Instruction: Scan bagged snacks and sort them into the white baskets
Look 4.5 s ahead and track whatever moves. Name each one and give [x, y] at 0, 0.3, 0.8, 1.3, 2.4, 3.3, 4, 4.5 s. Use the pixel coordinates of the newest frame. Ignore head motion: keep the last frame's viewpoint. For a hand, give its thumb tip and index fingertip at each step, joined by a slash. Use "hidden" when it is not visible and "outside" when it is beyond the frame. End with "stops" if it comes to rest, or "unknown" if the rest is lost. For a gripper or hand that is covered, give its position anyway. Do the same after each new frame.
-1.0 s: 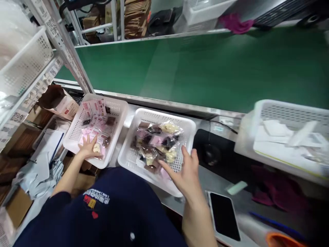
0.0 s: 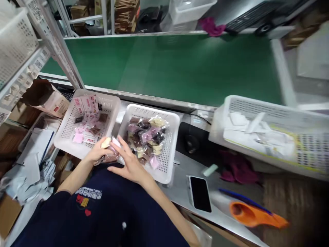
bunch of pink, cream and brown bagged snacks: [108, 150] [123, 155] [127, 151] [124, 152] [145, 137] hidden hidden hidden
bunch of brown and pink bagged snacks: [98, 123] [98, 123] [98, 123] [98, 123] [98, 122] [124, 148] [124, 154] [135, 153]
left hand: [113, 153]/[111, 142] [118, 158]/[118, 150] [123, 153]/[121, 145] unknown
right hand: [111, 166]/[112, 143] [133, 155]/[135, 152] unknown

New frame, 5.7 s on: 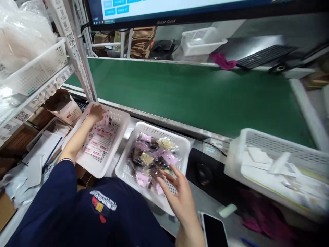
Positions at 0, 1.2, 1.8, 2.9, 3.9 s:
pink bagged snack: [100, 114] [122, 119] [151, 156] [151, 156] hidden
small black bagged snack: [111, 120] [111, 120] [99, 123] [147, 165] hidden
stack of pink and white printed cards: [99, 140] [99, 140] [99, 140] [100, 140] [146, 147]
left hand: [102, 117]/[104, 116] [126, 123]/[122, 123] [100, 123]/[101, 123] [97, 138]/[96, 134] [129, 134]/[133, 137]
right hand: [159, 177]/[168, 165] [166, 179]/[174, 173] [165, 179]/[171, 172] [144, 167]/[146, 158] [167, 152]/[158, 150]

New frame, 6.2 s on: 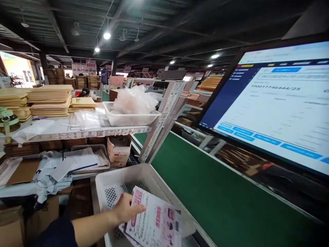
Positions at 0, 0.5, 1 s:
stack of pink and white printed cards: [153, 221] outside outside

